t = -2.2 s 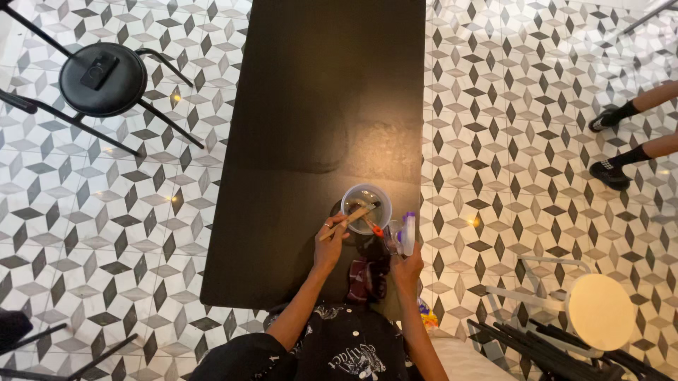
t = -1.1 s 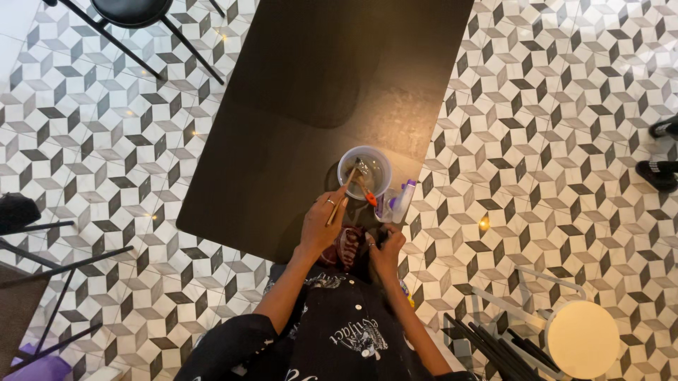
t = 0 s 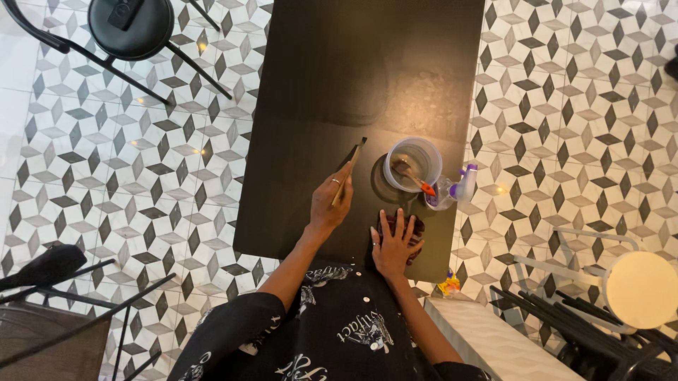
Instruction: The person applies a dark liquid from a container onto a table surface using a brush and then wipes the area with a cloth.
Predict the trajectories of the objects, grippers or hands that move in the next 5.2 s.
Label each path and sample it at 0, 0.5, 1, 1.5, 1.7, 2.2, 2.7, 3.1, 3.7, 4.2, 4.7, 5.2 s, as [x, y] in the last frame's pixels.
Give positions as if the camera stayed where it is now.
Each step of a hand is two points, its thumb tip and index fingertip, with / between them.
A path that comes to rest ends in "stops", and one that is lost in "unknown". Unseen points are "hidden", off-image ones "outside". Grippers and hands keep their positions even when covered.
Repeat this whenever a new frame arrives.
wooden paintbrush with dark bristles: [347, 171] [361, 159] [363, 186] [359, 238] [356, 257] [343, 304] [327, 293] [317, 241] [351, 153] [307, 147] [243, 148] [250, 158]
left hand: [348, 179]/[348, 162] [364, 169]/[365, 151] [364, 196]/[365, 178] [357, 254]/[359, 235] [354, 277]/[355, 257] [343, 322]/[344, 301] [323, 303]/[326, 284] [312, 248]/[314, 234] [348, 162]/[349, 149] [302, 157]/[302, 147] [242, 150]/[243, 140] [248, 162]/[248, 151]
right hand: [373, 231]/[381, 212] [378, 235]/[385, 218] [385, 233]/[390, 216] [387, 223]/[393, 207] [387, 224]/[395, 207] [376, 233]/[391, 207] [374, 225]/[385, 202] [379, 218]/[384, 210] [381, 233]/[386, 227] stops

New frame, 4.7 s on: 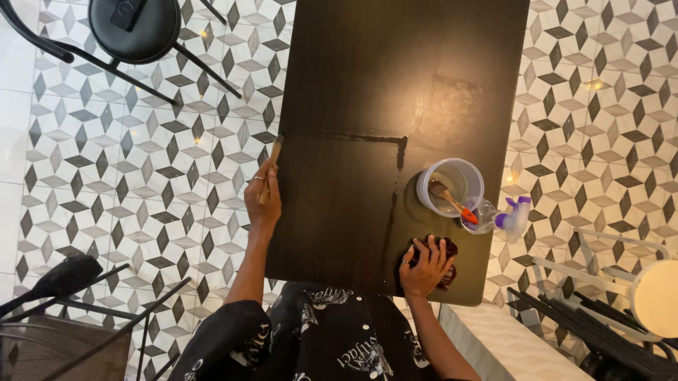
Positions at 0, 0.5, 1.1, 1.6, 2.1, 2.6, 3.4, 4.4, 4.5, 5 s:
wooden paintbrush with dark bristles: [271, 167] [279, 179] [330, 204] [424, 217] [430, 215] [416, 219] [276, 233] [276, 186] [275, 184] [271, 182]
left hand: [270, 170]/[270, 158] [279, 185]/[276, 171] [326, 215]/[326, 196] [417, 233]/[426, 211] [430, 226]/[437, 206] [396, 219]/[411, 214] [264, 248]/[269, 232] [277, 196]/[276, 180] [275, 194]/[274, 180] [271, 195]/[271, 182]
right hand: [413, 248]/[417, 241] [413, 248]/[417, 242] [411, 247]/[417, 239] [335, 252]/[342, 228] [331, 251]/[335, 227] [330, 250]/[337, 226] [333, 241]/[339, 216] [323, 250]/[350, 219] stops

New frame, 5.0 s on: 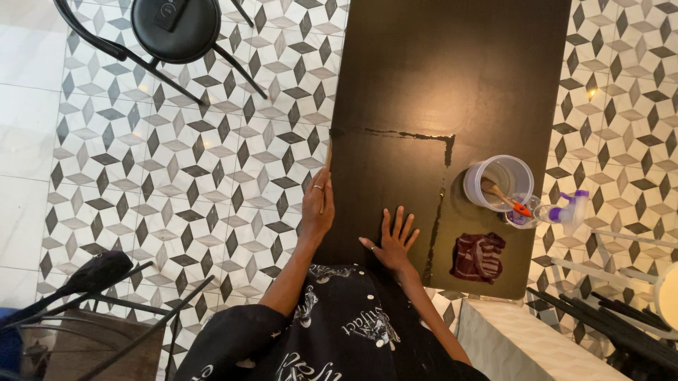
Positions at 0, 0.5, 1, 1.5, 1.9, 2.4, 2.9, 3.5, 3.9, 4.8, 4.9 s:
wooden paintbrush with dark bristles: [327, 169] [330, 177] [327, 183] [324, 192] [322, 191] [324, 199] [320, 203] [318, 209] [317, 217] [314, 230] [316, 234]
left hand: [328, 182]/[326, 169] [330, 191]/[329, 177] [325, 197]/[326, 184] [323, 203]/[323, 190] [321, 204]/[322, 192] [323, 212]/[323, 199] [318, 215]/[319, 202] [315, 222]/[317, 211] [315, 232]/[316, 217] [312, 242]/[314, 230] [314, 246]/[316, 232]

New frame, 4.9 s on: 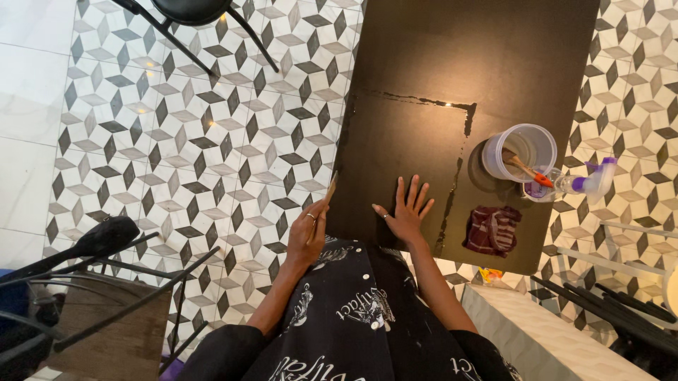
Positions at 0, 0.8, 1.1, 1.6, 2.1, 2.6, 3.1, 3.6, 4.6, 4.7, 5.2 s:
wooden paintbrush with dark bristles: [325, 201] [324, 208] [324, 212] [317, 217] [309, 219] [308, 222] [308, 232] [305, 233] [301, 249] [302, 240] [312, 258]
left hand: [322, 213]/[325, 199] [319, 220]/[322, 207] [319, 221]/[323, 209] [310, 228]/[315, 216] [300, 233]/[305, 221] [300, 235]/[305, 223] [301, 241]/[307, 231] [297, 241]/[303, 231] [297, 256]/[302, 247] [294, 254]/[300, 243] [307, 269]/[312, 258]
right hand: [375, 208]/[402, 178] [374, 207]/[403, 178] [375, 206]/[402, 177] [375, 207]/[402, 177] [374, 207]/[401, 177] [373, 207]/[402, 178] [374, 207]/[402, 178] [374, 206]/[402, 177] [376, 204]/[400, 177] [379, 206]/[399, 180] [380, 228]/[398, 204]

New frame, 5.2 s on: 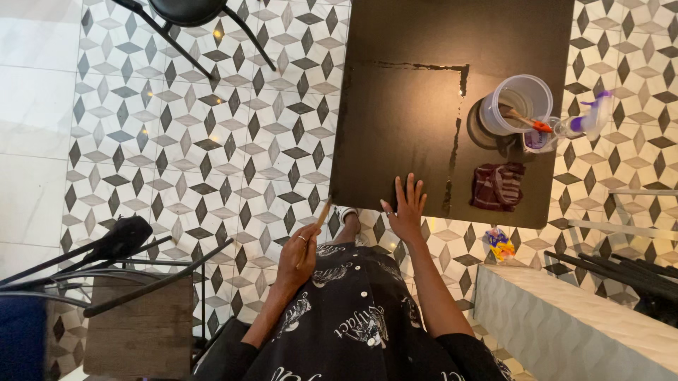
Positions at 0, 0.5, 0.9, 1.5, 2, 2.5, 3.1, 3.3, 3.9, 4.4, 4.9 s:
wooden paintbrush with dark bristles: [318, 225] [320, 232] [320, 229] [330, 229] [332, 222] [332, 213] [331, 191] [329, 185] [333, 159] [336, 131] [341, 103]
left hand: [313, 236]/[317, 226] [315, 244]/[319, 230] [315, 242]/[318, 227] [326, 242]/[329, 228] [330, 235]/[332, 222] [331, 223]/[331, 209] [330, 204]/[331, 190] [329, 196]/[328, 183] [332, 170]/[333, 156] [336, 143]/[336, 128] [342, 117]/[341, 103]
right hand: [382, 202]/[398, 177] [381, 212]/[395, 184] [380, 216]/[392, 187] [381, 218]/[391, 188] [380, 219]/[391, 189] [381, 219]/[391, 189] [398, 212]/[391, 190] [399, 208]/[392, 190] [398, 174]/[396, 161] [392, 166]/[406, 147] [390, 165]/[406, 146]

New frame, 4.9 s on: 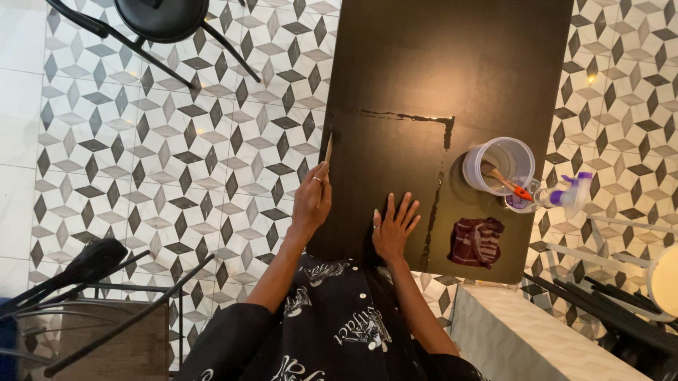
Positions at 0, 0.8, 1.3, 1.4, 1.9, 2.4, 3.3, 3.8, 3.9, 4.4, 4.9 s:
wooden paintbrush with dark bristles: [325, 163] [350, 150] [352, 155] [368, 159] [359, 160] [342, 162] [354, 178] [363, 184] [345, 183] [349, 190] [355, 201]
left hand: [326, 178]/[326, 163] [348, 162]/[349, 151] [354, 171]/[353, 156] [368, 174]/[367, 160] [365, 179]/[361, 163] [348, 183]/[343, 166] [350, 188]/[353, 178] [359, 199]/[360, 187] [342, 195]/[344, 183] [346, 207]/[347, 192] [351, 216]/[353, 204]
right hand: [376, 213]/[393, 194] [364, 216]/[385, 194] [368, 227]/[377, 199] [367, 227]/[376, 199] [363, 240]/[377, 200] [364, 239]/[378, 198] [360, 234]/[376, 194] [362, 235]/[378, 193] [362, 235]/[379, 192] [360, 235]/[377, 192] [358, 232]/[375, 190]

